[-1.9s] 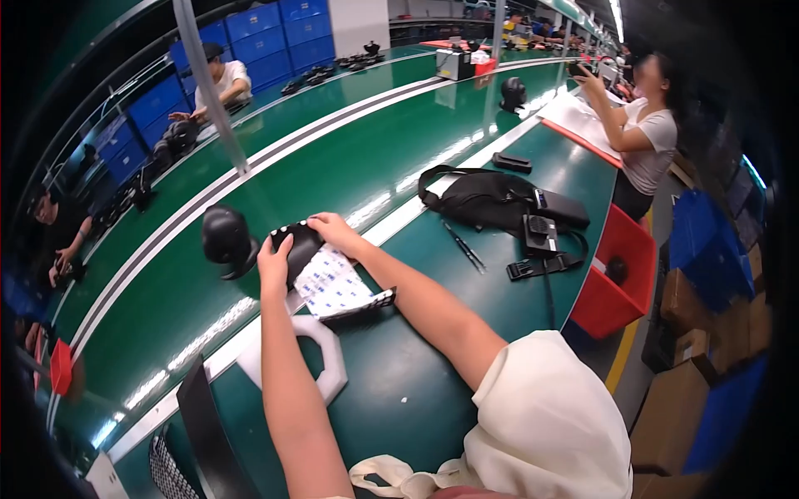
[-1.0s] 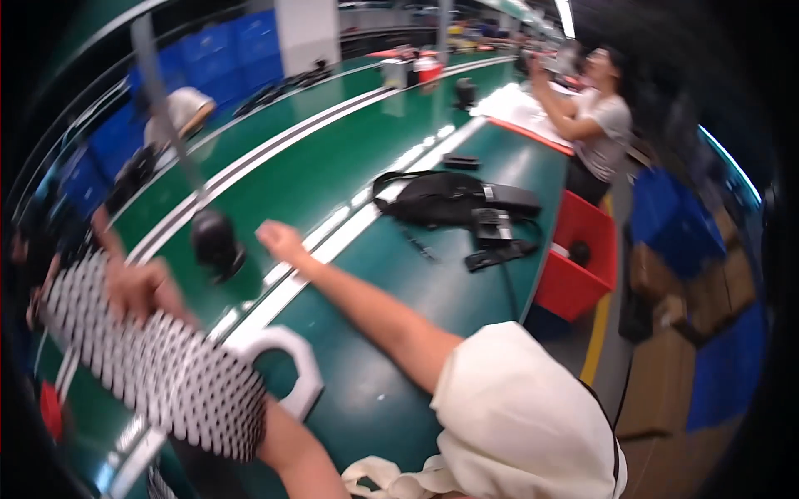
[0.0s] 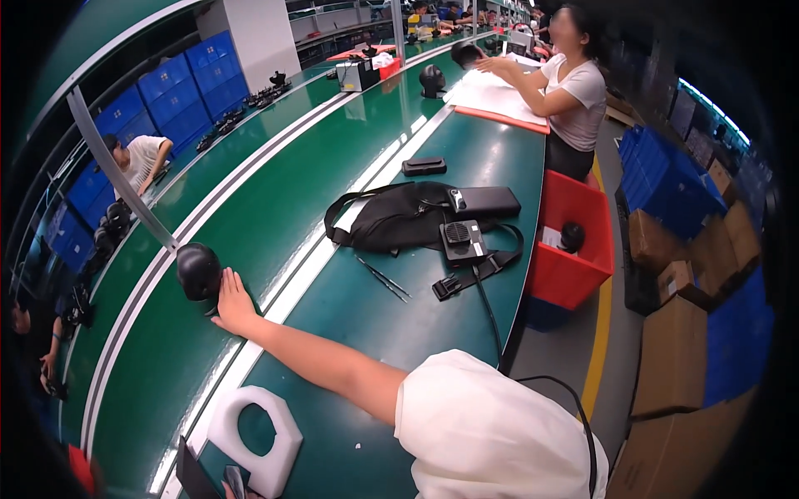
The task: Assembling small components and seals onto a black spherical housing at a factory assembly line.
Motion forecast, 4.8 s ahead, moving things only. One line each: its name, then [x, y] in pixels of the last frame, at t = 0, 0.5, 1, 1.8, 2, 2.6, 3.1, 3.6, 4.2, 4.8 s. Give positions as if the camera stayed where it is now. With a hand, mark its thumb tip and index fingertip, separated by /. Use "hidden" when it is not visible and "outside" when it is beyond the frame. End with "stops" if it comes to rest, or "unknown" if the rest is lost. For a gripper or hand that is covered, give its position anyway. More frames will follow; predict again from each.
black spherical housing with curved stand: [200, 273] [200, 273] [207, 261] [209, 252] [210, 251] [191, 435] [222, 451] [240, 427] stops
black sheet of adhesive pads with 3M backing: [235, 483] hidden hidden [232, 485] [234, 490] outside outside [238, 498] [262, 498] outside
left hand: [231, 485]/[240, 473] [225, 497]/[237, 486] [226, 496]/[244, 486] [226, 494]/[241, 486] [227, 498]/[242, 489] outside/[188, 494] outside/[180, 471] outside/[202, 470] outside/[236, 496] outside
right hand: [214, 319]/[223, 278] [208, 305]/[228, 252] [234, 286]/[231, 269] [206, 283]/[202, 232] [207, 274]/[207, 228] [194, 420]/[187, 398] [257, 427]/[206, 404] [271, 378]/[234, 361] [257, 490]/[251, 477] [265, 477]/[241, 478]

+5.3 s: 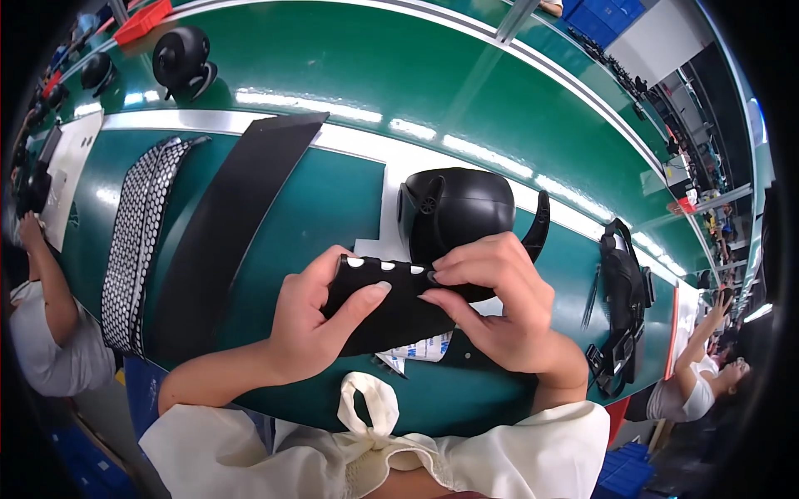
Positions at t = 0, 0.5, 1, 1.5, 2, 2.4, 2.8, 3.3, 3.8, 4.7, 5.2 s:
black spherical housing with curved stand: [459, 215] [459, 215] [459, 215] [448, 232] [453, 229] [463, 226] [468, 227] [476, 226] [467, 222] stops
black sheet of adhesive pads with 3M backing: [399, 309] [397, 319] [402, 312] [413, 323] [415, 320] [418, 321] [419, 320] [429, 319] [404, 315] [423, 336] [422, 346]
left hand: [380, 289]/[369, 280] [381, 298]/[365, 293] [392, 295]/[373, 292] [413, 333]/[386, 317] [406, 329]/[384, 312] [396, 321]/[387, 305] [397, 319]/[381, 306] [398, 320]/[393, 301] [408, 339]/[401, 325] [413, 333]/[417, 316] [414, 352]/[417, 337]
right hand: [435, 295]/[449, 276] [430, 296]/[444, 281] [448, 286]/[482, 240] [452, 211]/[473, 156] [479, 250]/[480, 201] [557, 222]/[556, 215] [552, 229]/[553, 222] [540, 265]/[557, 218] [430, 336]/[438, 320] [473, 286]/[501, 254] [454, 283]/[480, 263]

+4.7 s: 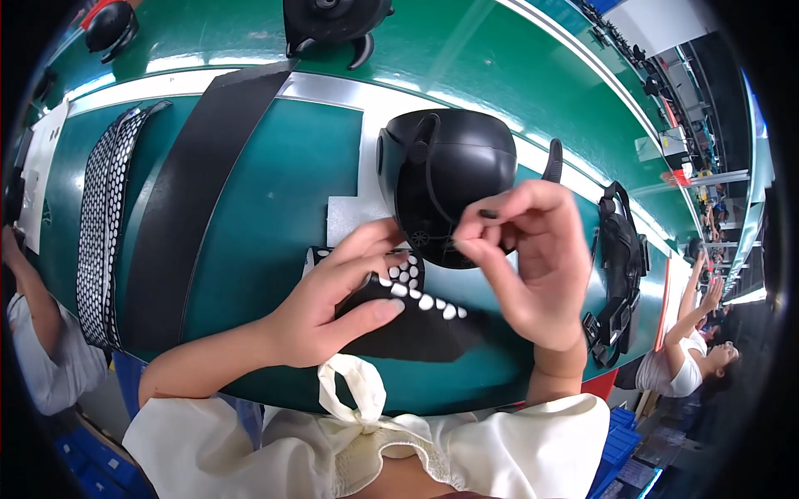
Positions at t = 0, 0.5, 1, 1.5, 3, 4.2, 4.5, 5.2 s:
black sheet of adhesive pads with 3M backing: [406, 312] [405, 325] [413, 327] [421, 328] [404, 299] [417, 321] [419, 317] [409, 309]
left hand: [394, 309]/[398, 287] [395, 331]/[399, 313] [393, 323]/[408, 308] [388, 325]/[411, 295] [409, 314]/[398, 294] [409, 348]/[426, 337] [405, 347]/[420, 332] [397, 330]/[400, 320]
right hand: [465, 253]/[501, 214] [442, 248]/[474, 225] [528, 227]/[545, 217] [499, 245]/[504, 237] [478, 313]/[472, 293] [516, 252]/[541, 229] [529, 242]/[531, 233] [508, 232]/[518, 198]

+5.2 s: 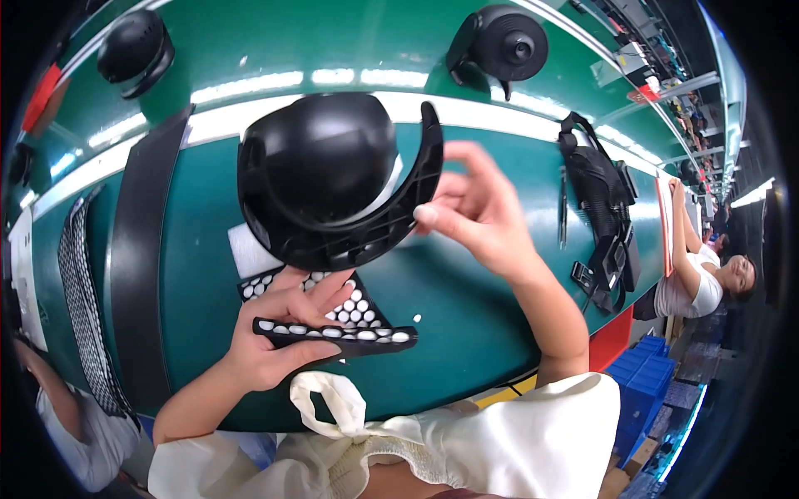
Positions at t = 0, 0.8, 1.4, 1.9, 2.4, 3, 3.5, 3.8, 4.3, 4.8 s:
black spherical housing with curved stand: [327, 172] [428, 13] [400, 28] [427, 30] [448, 37] [479, 32] [574, 70] stops
black spherical housing with curved stand: [134, 50] [134, 50] [134, 50] [134, 50] [134, 50] [134, 50] [134, 50] [295, 1] outside [308, 175]
black sheet of adhesive pads with 3M backing: [337, 324] [328, 327] [306, 317] [300, 309] [305, 312] [303, 314] [318, 313] stops
left hand: [332, 347]/[328, 339] [351, 349]/[360, 326] [307, 338]/[303, 309] [291, 326]/[289, 284] [291, 328]/[300, 292] [294, 330]/[297, 288] [321, 339]/[320, 318] [328, 338]/[325, 318] stops
right hand: [423, 213]/[428, 170] [393, 68]/[404, 62] [361, 84]/[388, 89] [393, 76]/[399, 83] [415, 73]/[437, 79] [460, 72]/[477, 65] [278, 46]/outside [295, 34]/outside [426, 11]/[437, 7] [353, 214]/[352, 111]

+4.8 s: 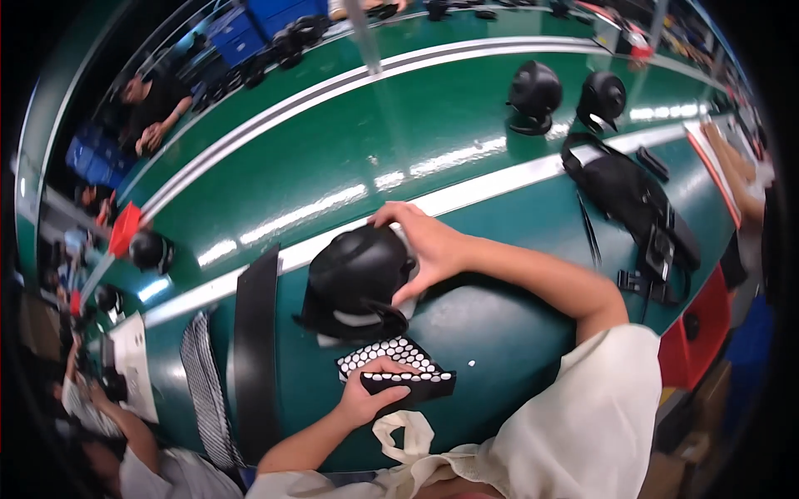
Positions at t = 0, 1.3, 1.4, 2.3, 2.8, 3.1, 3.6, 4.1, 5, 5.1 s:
black spherical housing with curved stand: [358, 279] [344, 271] [344, 269] [365, 274] [377, 270] stops
black sheet of adhesive pads with 3M backing: [397, 371] [380, 373] [378, 372] [386, 369] [396, 364] [388, 338] [399, 336] [395, 340] [390, 347] [388, 351]
left hand: [405, 393]/[401, 378] [357, 386]/[361, 368] [356, 384]/[358, 365] [326, 416]/[331, 390] [346, 364]/[317, 310] [373, 330]/[358, 311] [378, 328]/[363, 324] [398, 346]/[378, 319] [357, 320]/[345, 314] [354, 324]/[345, 319]
right hand: [399, 297]/[377, 228] [386, 284]/[369, 221] [385, 283]/[368, 221] [400, 286]/[377, 224] [425, 253]/[418, 200] [408, 325]/[404, 287] [434, 316]/[426, 295] [424, 321]/[426, 300] [409, 312]/[410, 295] [409, 317]/[410, 302]

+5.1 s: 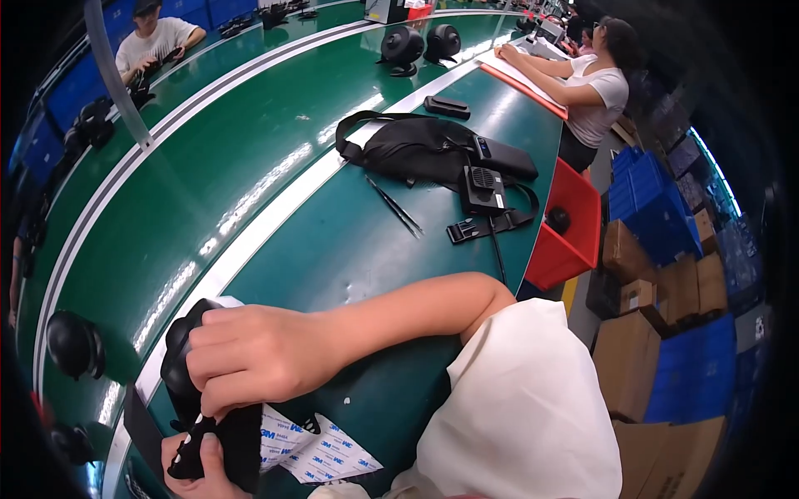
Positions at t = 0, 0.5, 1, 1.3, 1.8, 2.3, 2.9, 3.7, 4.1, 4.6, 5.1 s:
black spherical housing with curved stand: [184, 352] [184, 352] [184, 352] [184, 352] [201, 375] [203, 412] [203, 416] [207, 409] [216, 392] [213, 393] [205, 399]
black sheet of adhesive pads with 3M backing: [241, 443] [245, 444] [315, 449] [283, 462] [272, 448] [285, 469] [284, 469] [303, 467] [303, 453] [303, 455] [295, 458]
left hand: [205, 428]/[198, 425] [224, 435]/[208, 433] [316, 452]/[299, 447] [343, 471]/[334, 479] [268, 458]/[260, 444] [300, 487]/[285, 479] [300, 488]/[282, 478] [320, 487]/[301, 480] [312, 480]/[293, 471] [306, 485]/[291, 472] [291, 484]/[281, 475]
right hand: [229, 412]/[217, 400] [253, 399]/[230, 396] [210, 372]/[205, 324] [206, 427]/[159, 406] [259, 360]/[240, 314] [170, 396]/[134, 369] [163, 394]/[133, 376] [187, 331]/[149, 271] [228, 321]/[226, 316] [219, 325]/[217, 318] [215, 323]/[221, 317]

